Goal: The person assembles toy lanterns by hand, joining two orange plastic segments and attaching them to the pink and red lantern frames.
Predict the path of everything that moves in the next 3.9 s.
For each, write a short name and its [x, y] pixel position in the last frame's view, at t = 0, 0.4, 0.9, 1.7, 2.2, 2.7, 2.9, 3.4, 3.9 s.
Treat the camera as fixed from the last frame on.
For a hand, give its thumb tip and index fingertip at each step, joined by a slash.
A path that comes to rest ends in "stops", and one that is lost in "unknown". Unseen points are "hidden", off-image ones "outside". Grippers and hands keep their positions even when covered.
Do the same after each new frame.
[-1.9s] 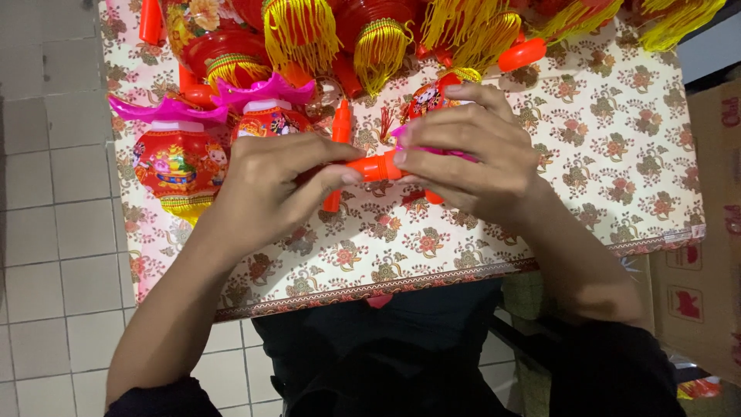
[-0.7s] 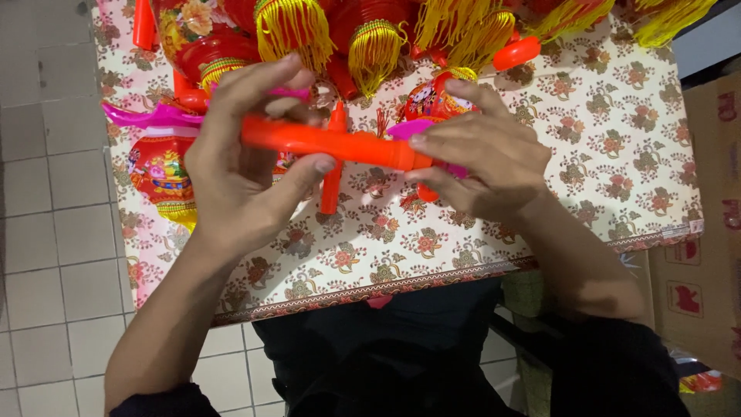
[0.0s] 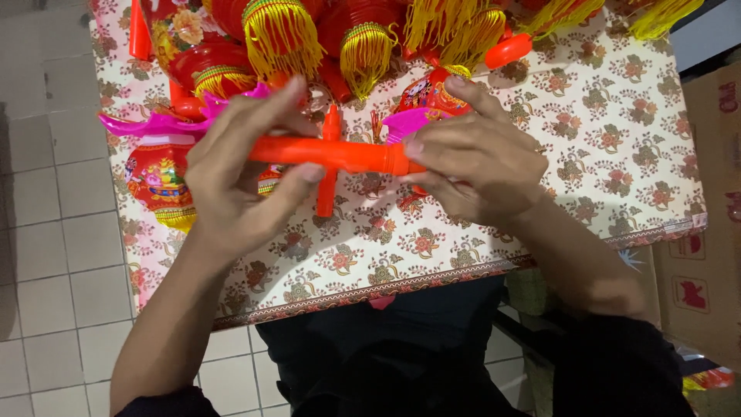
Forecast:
orange plastic lantern handle: [336, 154] [342, 153] [335, 158] [339, 154] [347, 158] [345, 155] [346, 155] [352, 156] [355, 152]
left hand: [314, 157]/[297, 92] [320, 157]/[322, 134] [295, 123]/[319, 154] [320, 158]/[300, 109] [337, 163]/[329, 119] [338, 155]/[313, 102] [337, 167]/[326, 97] [352, 171]/[349, 130] [360, 172]/[353, 125]
right hand: [403, 176]/[410, 157] [398, 162]/[408, 153] [395, 164]/[403, 151] [413, 169]/[415, 144] [409, 174]/[409, 151] [402, 166]/[406, 146] [398, 166]/[404, 144] [385, 160]/[393, 149] [388, 167]/[393, 149]

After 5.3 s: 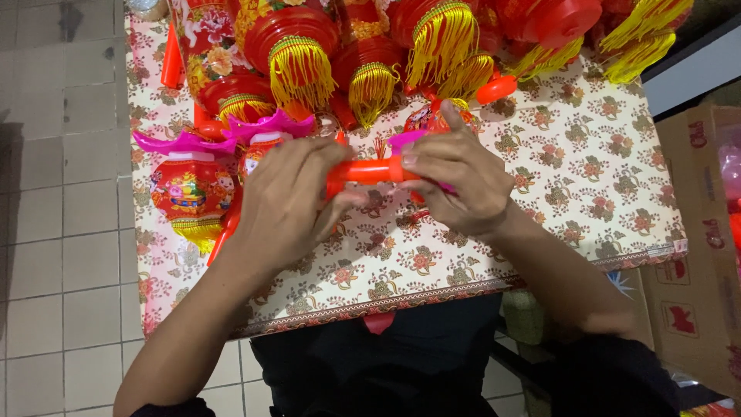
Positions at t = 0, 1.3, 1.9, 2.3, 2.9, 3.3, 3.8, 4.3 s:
orange plastic lantern handle: [359, 173] [318, 149] [274, 119] [300, 107] [303, 116] [296, 115] [296, 121] [290, 115]
small red lantern with pink top: [428, 126] [384, 171] [397, 158] [413, 140] stops
left hand: [365, 190]/[347, 153] [310, 166]/[342, 148] [271, 143]/[309, 131] [296, 136]/[318, 110] [290, 137]/[326, 137] [284, 137]/[322, 142] [287, 137]/[324, 132] [285, 141]/[316, 122]
right hand: [404, 178]/[409, 164] [382, 191]/[383, 100] [404, 179]/[401, 78] [439, 109]/[413, 78] [443, 109]/[418, 83] [442, 108]/[417, 80] [436, 116]/[418, 73] [442, 116]/[426, 73]

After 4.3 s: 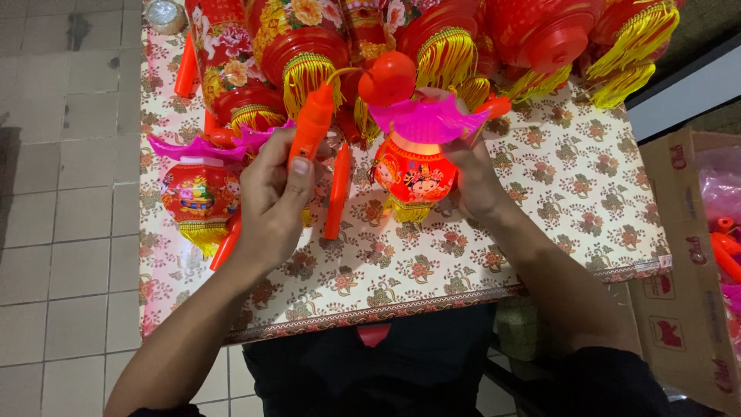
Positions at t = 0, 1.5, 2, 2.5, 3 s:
orange plastic lantern handle: [309, 132] [347, 170] [378, 185] [368, 192] [364, 178]
left hand: [304, 156]/[331, 139] [344, 181]/[344, 162] [364, 189]/[370, 179] [371, 198]/[369, 178] [373, 204]/[362, 168]
right hand: [445, 138]/[431, 98] [421, 174]/[415, 120] [386, 208]/[388, 168] [389, 209]/[392, 173] [397, 198]/[402, 159]

